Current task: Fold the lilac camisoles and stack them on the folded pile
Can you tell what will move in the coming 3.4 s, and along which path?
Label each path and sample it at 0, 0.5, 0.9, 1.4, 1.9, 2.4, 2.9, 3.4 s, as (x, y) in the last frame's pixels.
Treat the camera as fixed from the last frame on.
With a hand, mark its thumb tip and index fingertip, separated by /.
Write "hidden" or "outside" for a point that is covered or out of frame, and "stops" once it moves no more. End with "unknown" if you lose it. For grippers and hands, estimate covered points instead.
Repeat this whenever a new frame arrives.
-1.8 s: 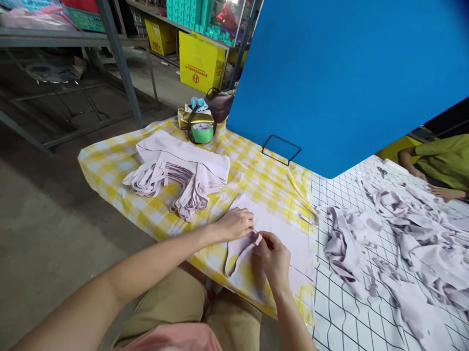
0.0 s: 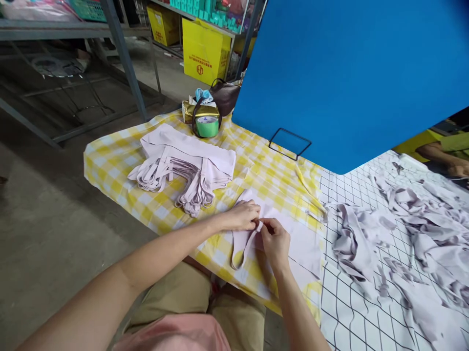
lilac camisole: (274, 228) (275, 231) (279, 237) (284, 238) (277, 232) stops
left hand: (255, 225)/(251, 226) (254, 229)/(254, 227) (243, 231)/(258, 229) (247, 224)/(256, 224) (260, 228)/(268, 213) (247, 218)/(253, 202) (238, 198)/(238, 189) (245, 197)/(245, 196)
right hand: (263, 225)/(257, 223) (259, 234)/(261, 227) (246, 274)/(249, 256) (223, 313)/(232, 286) (298, 241)/(299, 225) (308, 248)/(310, 233) (320, 251)/(321, 242) (315, 242)/(318, 247)

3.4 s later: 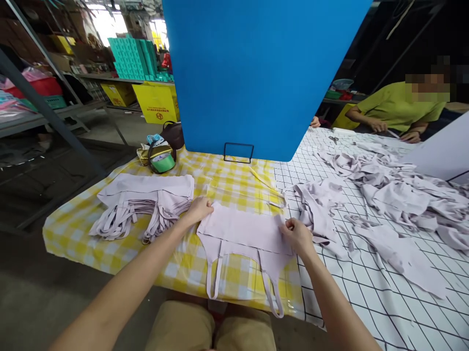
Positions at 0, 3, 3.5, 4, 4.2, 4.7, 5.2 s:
lilac camisole: (243, 231) (164, 194) (154, 192) (142, 190) stops
lilac camisole: (315, 213) (315, 213) (315, 213) (317, 213) (324, 216) (351, 223) (238, 262)
left hand: (211, 210)/(209, 209) (121, 172)/(122, 176) unknown
right hand: (283, 226)/(286, 230) (189, 174)/(190, 178) (216, 188)/(215, 181) (324, 213)/(324, 213) (340, 215)/(342, 218) (395, 210)/(395, 210) (233, 254)/(229, 249)

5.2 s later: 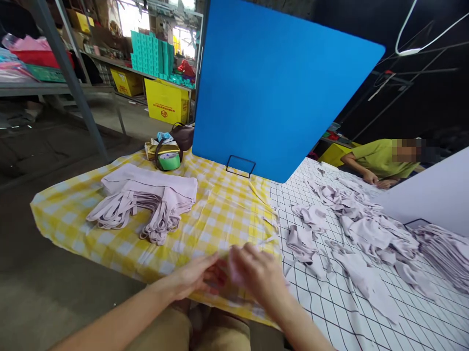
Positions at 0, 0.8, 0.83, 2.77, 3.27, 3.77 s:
lilac camisole: (237, 267) (253, 301) (256, 297) hidden hidden (233, 258)
left hand: (224, 256)/(227, 271) (241, 268)/(239, 272) (237, 257)/(235, 261) (220, 126)/(221, 135) (191, 214)/(186, 215) (205, 225)/(206, 217)
right hand: (237, 259)/(231, 253) (281, 261)/(280, 267) (281, 258)/(281, 264) unknown

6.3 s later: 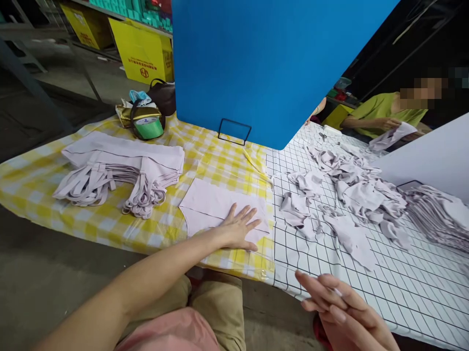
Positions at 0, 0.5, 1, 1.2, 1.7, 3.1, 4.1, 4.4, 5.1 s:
left hand: (259, 251)/(261, 220) (261, 238)/(265, 229) (267, 243)/(265, 248) (263, 243)/(261, 249) (246, 231)/(245, 234) (244, 218)/(246, 221) (234, 230)/(243, 224) (207, 220)/(218, 208) (201, 238)/(206, 215)

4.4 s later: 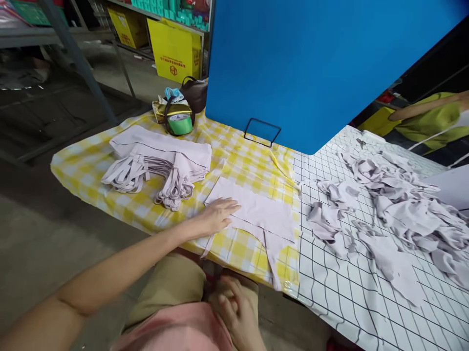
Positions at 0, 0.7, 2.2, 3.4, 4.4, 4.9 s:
left hand: (230, 220)/(242, 209) (223, 238)/(228, 214) (232, 215)/(233, 213) (237, 207)/(236, 210) (232, 215)/(234, 212) (218, 227)/(233, 214)
right hand: (224, 293)/(221, 282) (242, 301)/(239, 306) (252, 220)/(245, 219) (246, 212)/(239, 209) (228, 227)/(226, 216) (203, 282)/(203, 262)

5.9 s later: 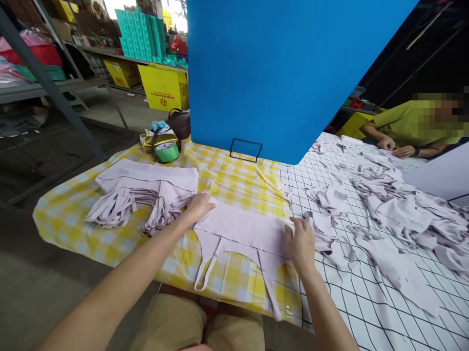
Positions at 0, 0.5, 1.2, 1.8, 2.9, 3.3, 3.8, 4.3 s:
lilac camisole: (244, 232) (244, 231) (252, 207) (240, 251) (150, 190) (161, 183) (156, 180) (147, 177)
left hand: (214, 206)/(209, 204) (210, 204)/(210, 204) (211, 182)/(212, 186) (180, 248)/(190, 251) (86, 152)/(95, 159) (121, 160)/(123, 165) unknown
right hand: (281, 228)/(279, 223) (292, 247)/(291, 235) (298, 210)/(296, 210) (288, 288)/(278, 284) (188, 171)/(190, 183) (195, 170)/(192, 175) (215, 186)/(217, 180) (322, 224)/(317, 228)

